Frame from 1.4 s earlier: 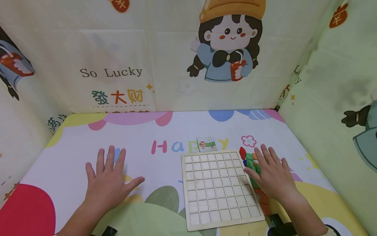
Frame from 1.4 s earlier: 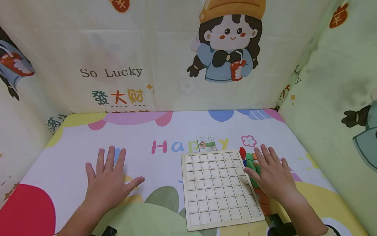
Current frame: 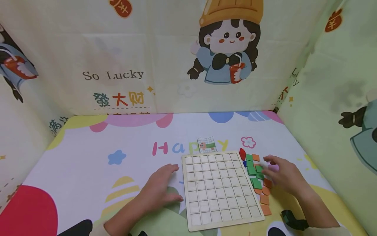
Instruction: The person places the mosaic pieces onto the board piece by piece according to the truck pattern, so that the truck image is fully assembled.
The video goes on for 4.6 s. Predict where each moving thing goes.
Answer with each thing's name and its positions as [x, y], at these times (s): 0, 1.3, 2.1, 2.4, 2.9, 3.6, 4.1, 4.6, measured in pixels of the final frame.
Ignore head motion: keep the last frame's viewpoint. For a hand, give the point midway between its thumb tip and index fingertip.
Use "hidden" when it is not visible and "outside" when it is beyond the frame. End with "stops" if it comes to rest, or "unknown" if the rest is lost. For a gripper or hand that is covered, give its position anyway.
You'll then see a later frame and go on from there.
green square mosaic tile: [259, 168] [260, 169] [257, 175] [250, 181] [248, 186] [247, 189] stops
left hand: [179, 184] [189, 191] [189, 191] unknown
right hand: [263, 167] [262, 172] [255, 179] [252, 186] [250, 191] [249, 194] [248, 194] [253, 179]

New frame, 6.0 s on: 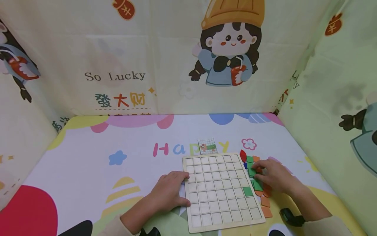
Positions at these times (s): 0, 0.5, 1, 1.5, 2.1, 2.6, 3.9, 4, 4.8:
green square mosaic tile: [252, 172] [253, 174] [251, 179] [246, 186] [241, 192] stops
right hand: [254, 176] [254, 179] [253, 184] [248, 190] [243, 196] [242, 197] stops

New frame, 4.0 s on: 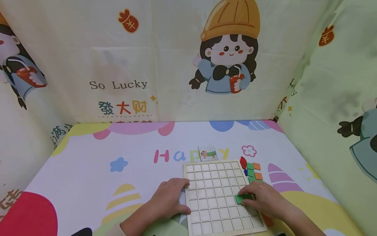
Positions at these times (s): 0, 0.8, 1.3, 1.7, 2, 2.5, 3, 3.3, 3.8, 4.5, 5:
green square mosaic tile: [258, 194] [258, 194] [258, 194] [258, 194] [258, 194] [258, 193] [257, 191] [257, 191] [256, 189] [240, 195] [235, 198]
right hand: [240, 203] [240, 203] [249, 189] [261, 183] [263, 186] [259, 194] [257, 196] [257, 196] [257, 193] [241, 198] [236, 201]

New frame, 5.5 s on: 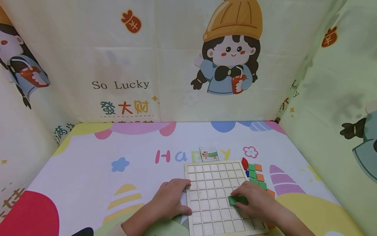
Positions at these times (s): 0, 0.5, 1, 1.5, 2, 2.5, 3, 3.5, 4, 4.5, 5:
right hand: [234, 204] [234, 204] [233, 205] [233, 204] [232, 205] [235, 200] [249, 192] [257, 193] stops

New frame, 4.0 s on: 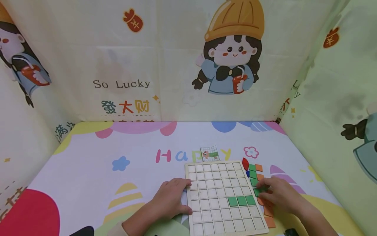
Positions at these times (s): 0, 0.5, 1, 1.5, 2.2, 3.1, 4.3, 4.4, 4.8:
green square mosaic tile: [258, 191] [258, 191] [258, 191] [258, 191] [258, 191] [253, 189] [229, 197] [227, 198] [224, 201]
right hand: [258, 196] [257, 196] [257, 196] [256, 195] [257, 195] [253, 192] [228, 200] [227, 201] [223, 205]

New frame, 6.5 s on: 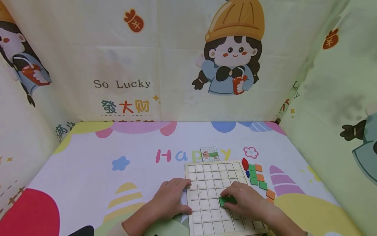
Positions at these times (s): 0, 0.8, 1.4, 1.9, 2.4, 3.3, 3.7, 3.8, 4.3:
right hand: [223, 204] [233, 194] [253, 185] [257, 187] [257, 188] [256, 189] [257, 187] [257, 187] [251, 188]

